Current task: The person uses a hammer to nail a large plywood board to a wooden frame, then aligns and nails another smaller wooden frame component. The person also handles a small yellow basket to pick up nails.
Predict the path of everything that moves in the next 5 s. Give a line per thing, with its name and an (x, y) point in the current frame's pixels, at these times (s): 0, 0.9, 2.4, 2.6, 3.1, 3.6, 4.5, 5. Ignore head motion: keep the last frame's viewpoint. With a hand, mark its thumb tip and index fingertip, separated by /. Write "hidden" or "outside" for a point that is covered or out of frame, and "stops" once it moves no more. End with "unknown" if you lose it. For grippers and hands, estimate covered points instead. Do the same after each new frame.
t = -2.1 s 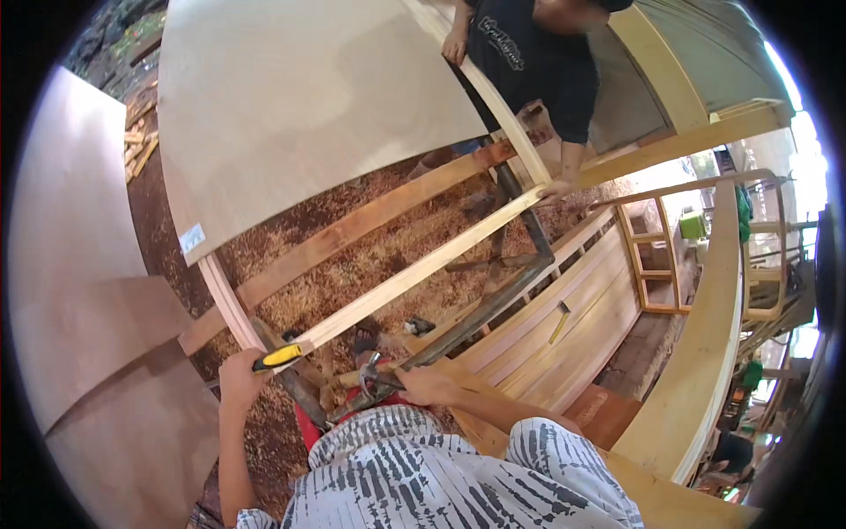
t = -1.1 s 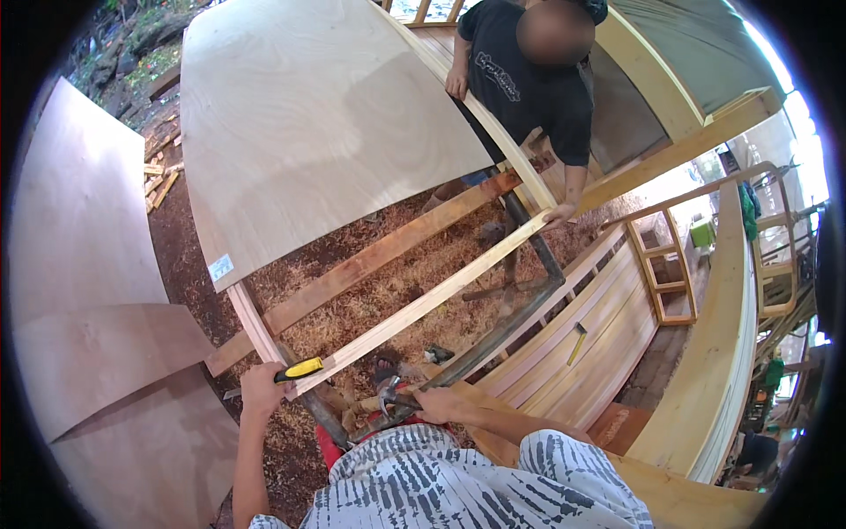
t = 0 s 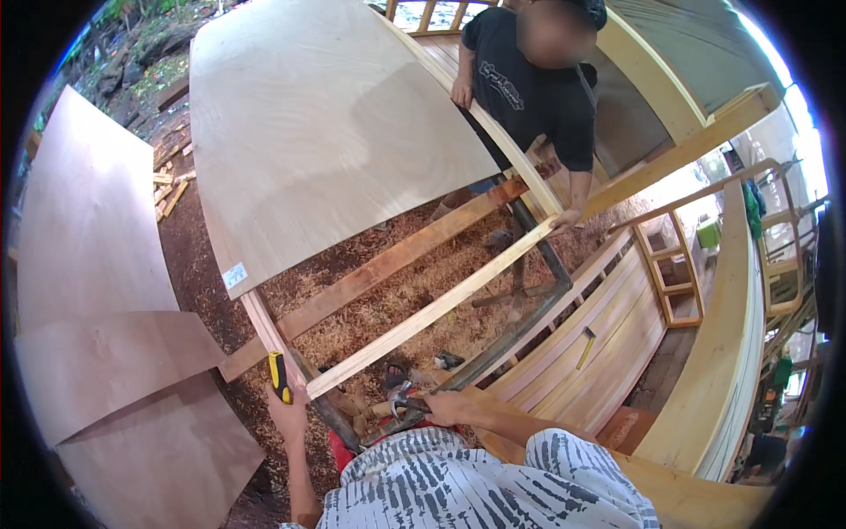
claw hammer with dark handle: (415, 403) (418, 408) (276, 304) (274, 302) (372, 346) (431, 410) (394, 417) (357, 453)
chisel with yellow and black handle: (279, 377) (253, 372) (284, 326) (282, 319) (255, 379) (284, 389) (280, 377) (272, 402)
left hand: (299, 390)/(279, 386) (278, 375)/(270, 372) (304, 334)/(305, 340) (304, 333)/(302, 339) (282, 388)/(276, 391) (306, 392)/(287, 396) (285, 389)/(282, 381) (272, 415)/(272, 411)
right hand: (429, 418)/(427, 399) (430, 420)/(426, 402) (297, 296)/(295, 275) (298, 303)/(298, 284) (393, 360)/(397, 344) (443, 416)/(440, 402) (383, 439)/(395, 436) (338, 461)/(346, 452)

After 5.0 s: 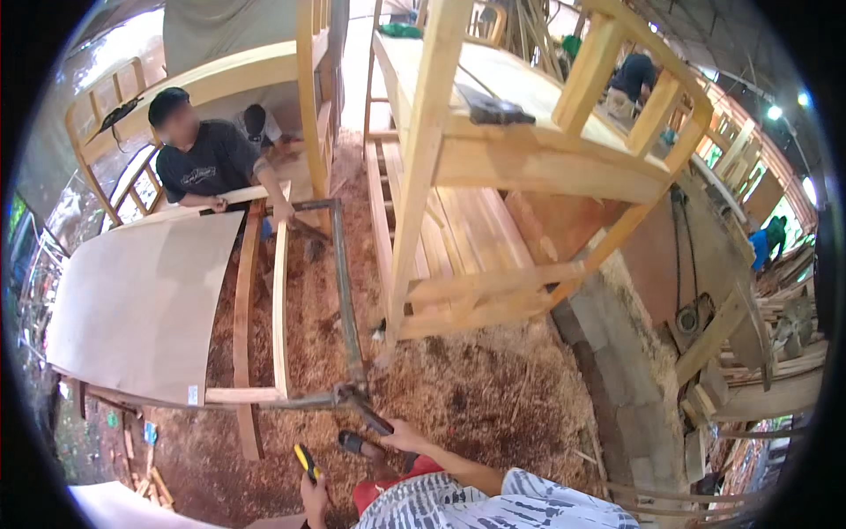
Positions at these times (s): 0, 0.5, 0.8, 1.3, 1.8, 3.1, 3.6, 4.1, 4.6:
claw hammer with dark handle: (371, 415) (522, 388) (632, 346) hidden hidden (171, 398) (199, 377) stops
chisel with yellow and black handle: (307, 464) (377, 384) (500, 290) hidden hidden hidden hidden hidden hidden
large plywood sheet with sticker: (139, 302) (139, 302) (139, 302) (139, 302) (139, 302) (139, 302) (139, 302) (147, 302) (144, 271)
left hand: (318, 471)/(316, 470) (368, 411)/(364, 397) (479, 319)/(479, 293) (613, 158)/(608, 153) (612, 162)/(610, 156) (278, 492)/(279, 491) (187, 425)/(188, 428) (212, 338)/(221, 322) (203, 318)/(207, 303)
right hand: (380, 439)/(380, 431) (495, 419)/(496, 421) (583, 361)/(579, 370) (533, 368)/(536, 378) (523, 372)/(531, 371) (195, 415)/(200, 400) (199, 393)/(202, 387) (208, 426)/(212, 432) (207, 397)/(204, 401)

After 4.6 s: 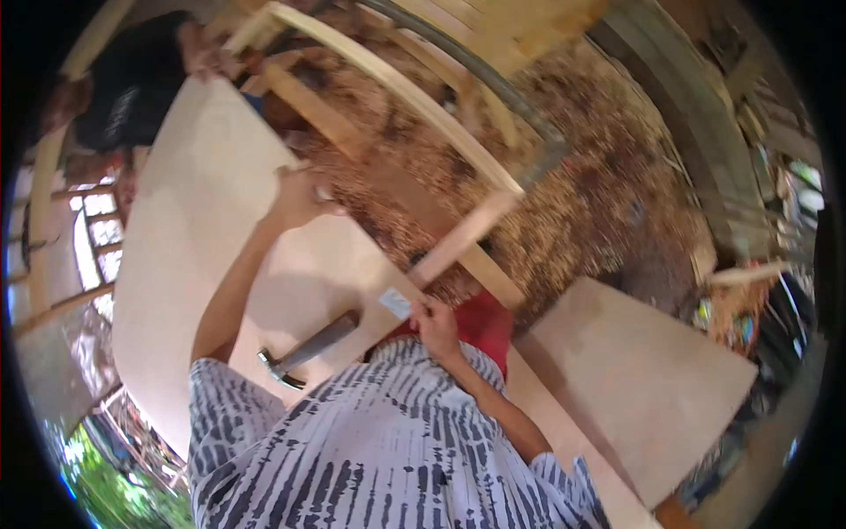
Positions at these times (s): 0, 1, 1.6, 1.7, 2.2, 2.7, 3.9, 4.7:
claw hammer with dark handle: (311, 346) (311, 346) (311, 346) (311, 346) (311, 346) (345, 213) (531, 378) (585, 209)
large plywood sheet with sticker: (218, 245) (285, 182) (260, 206) (245, 222) (279, 275) (221, 243) (335, 362) (327, 304)
left hand: (337, 218)/(326, 197) (456, 160)/(461, 125) (488, 190)/(483, 180) (486, 204)/(478, 196) (370, 248)/(353, 228) (368, 240)/(319, 222) (518, 383)/(502, 377) (381, 378)/(383, 361)
right hand: (414, 301)/(410, 309) (510, 237)/(504, 258) (522, 241)/(522, 258) (518, 257)/(517, 274) (523, 244)/(520, 261) (536, 155)/(528, 168) (558, 369)/(556, 344) (580, 223)/(587, 213)

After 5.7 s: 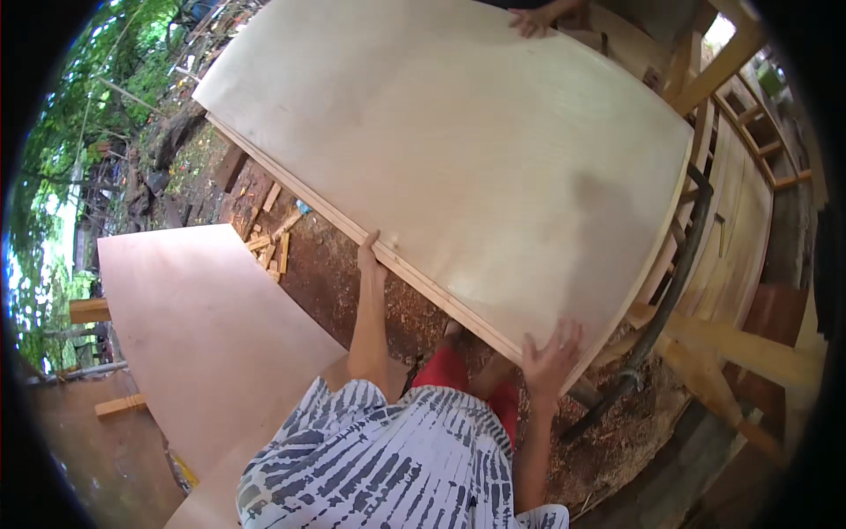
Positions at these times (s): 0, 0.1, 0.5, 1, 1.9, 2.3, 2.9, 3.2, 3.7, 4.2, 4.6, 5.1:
large plywood sheet with sticker: (443, 159) (419, 154) (417, 153) (472, 145) (420, 106) (391, 107) (399, 102) (390, 109) (394, 111) (391, 125) (325, 154) (372, 148)
left hand: (378, 230)/(382, 226) (374, 238)/(378, 234) (376, 239)/(383, 238) (380, 231)/(390, 226) (399, 231)/(406, 226) (391, 236)/(400, 230) (388, 220)/(397, 217) (372, 235)/(390, 224) (379, 235)/(399, 222) (379, 242)/(402, 225) (350, 266)/(341, 272) (366, 242)/(372, 249)
right hand: (534, 339)/(566, 321) (500, 336)/(531, 310) (450, 302)/(469, 270) (479, 307)/(495, 279) (591, 350)/(610, 352) (602, 326)/(600, 325) (627, 334)/(623, 342) (614, 328)/(609, 341) (613, 337)/(608, 351) (617, 345)/(606, 362) (583, 348)/(584, 349) (608, 356)/(607, 366)

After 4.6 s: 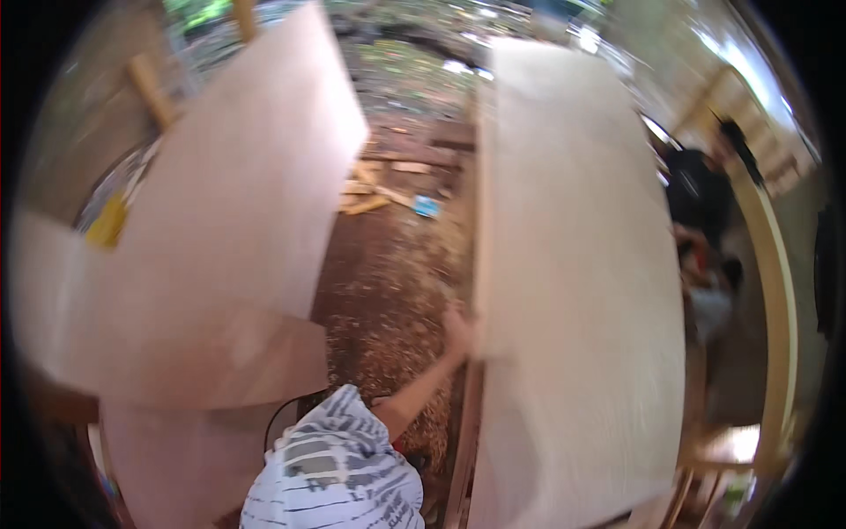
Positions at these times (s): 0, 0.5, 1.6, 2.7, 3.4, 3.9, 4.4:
large plywood sheet with sticker: (578, 258) (595, 297) (602, 318) (585, 346) (575, 358) (568, 353) (560, 371)
left hand: (475, 312)/(462, 305) (508, 319)/(503, 326) (545, 383)/(543, 375) (526, 359)/(516, 359) (530, 517)/(541, 525) (529, 507)/(537, 519) (527, 528)/(531, 528)
right hand: (514, 516)/(508, 517) outside (551, 525)/(540, 527) (531, 516)/(538, 519) (516, 523)/(511, 512) (516, 514)/(510, 509) outside

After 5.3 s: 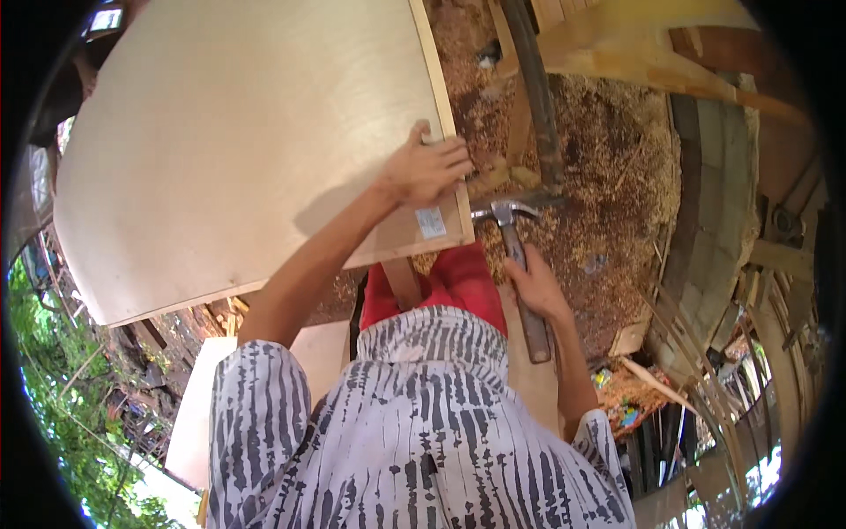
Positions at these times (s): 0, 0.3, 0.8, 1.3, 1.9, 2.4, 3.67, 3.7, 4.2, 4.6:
claw hammer with dark handle: (521, 271) (519, 289) (484, 292) (475, 257) (407, 55) (386, 142) hidden hidden (387, 54) (387, 54)
large plywood sheet with sticker: (238, 139) (237, 129) (229, 114) (226, 92) stops
left hand: (451, 182)/(461, 167) (458, 201)/(463, 188) (457, 155)/(472, 119) outside outside outside (494, 373)/(517, 356) (493, 375)/(517, 357) (426, 243)/(447, 196) (419, 167)/(436, 116)
right hand: (506, 258)/(511, 260) (508, 277)/(510, 275) (470, 300)/(491, 279) (458, 261)/(476, 238) (385, 45)/(406, 38) (383, 136)/(392, 105) outside outside/(458, 527) (417, 513)/(419, 509) (400, 507)/(406, 505)

